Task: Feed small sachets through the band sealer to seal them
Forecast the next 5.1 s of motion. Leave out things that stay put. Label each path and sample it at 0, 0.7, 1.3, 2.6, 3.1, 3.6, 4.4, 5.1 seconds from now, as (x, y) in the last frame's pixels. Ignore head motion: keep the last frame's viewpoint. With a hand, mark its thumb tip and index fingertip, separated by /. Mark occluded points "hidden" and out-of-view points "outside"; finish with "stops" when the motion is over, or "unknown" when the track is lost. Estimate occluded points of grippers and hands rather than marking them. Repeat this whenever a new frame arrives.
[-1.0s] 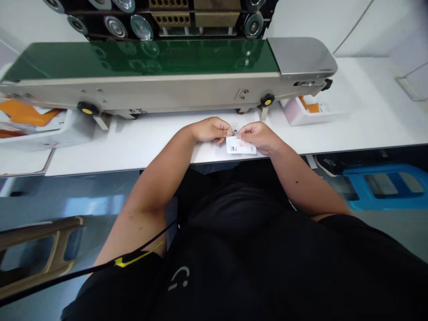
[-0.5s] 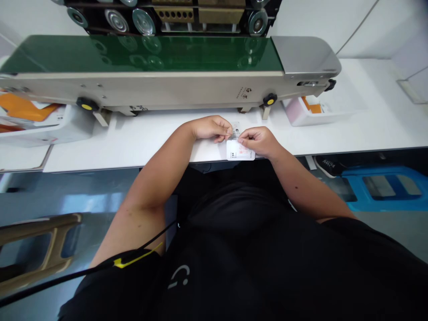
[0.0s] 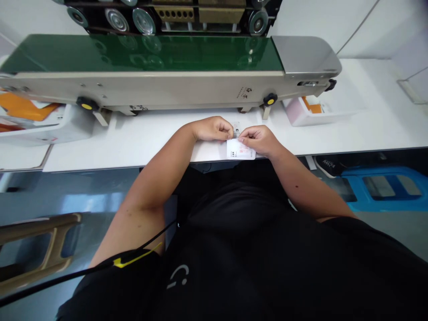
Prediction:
white printed sachet: (241, 149) (240, 148) (283, 126) (243, 124) (243, 124) (243, 124) (246, 123) (247, 124)
small clear plastic bag: (237, 130) (236, 130) (232, 134) hidden hidden hidden (226, 131) (228, 135)
left hand: (232, 142)/(229, 143) (234, 139)/(228, 142) (238, 127)/(232, 131) (238, 120)/(233, 126) (234, 121)/(231, 128) (227, 124)/(230, 129) (235, 117)/(232, 123) (234, 120)/(234, 124)
right hand: (238, 141)/(239, 142) (238, 138)/(239, 140) (267, 119)/(260, 130) (235, 130)/(236, 132) (234, 133)/(235, 132) (233, 135)/(234, 132) (235, 132)/(236, 131) (236, 132)/(238, 130)

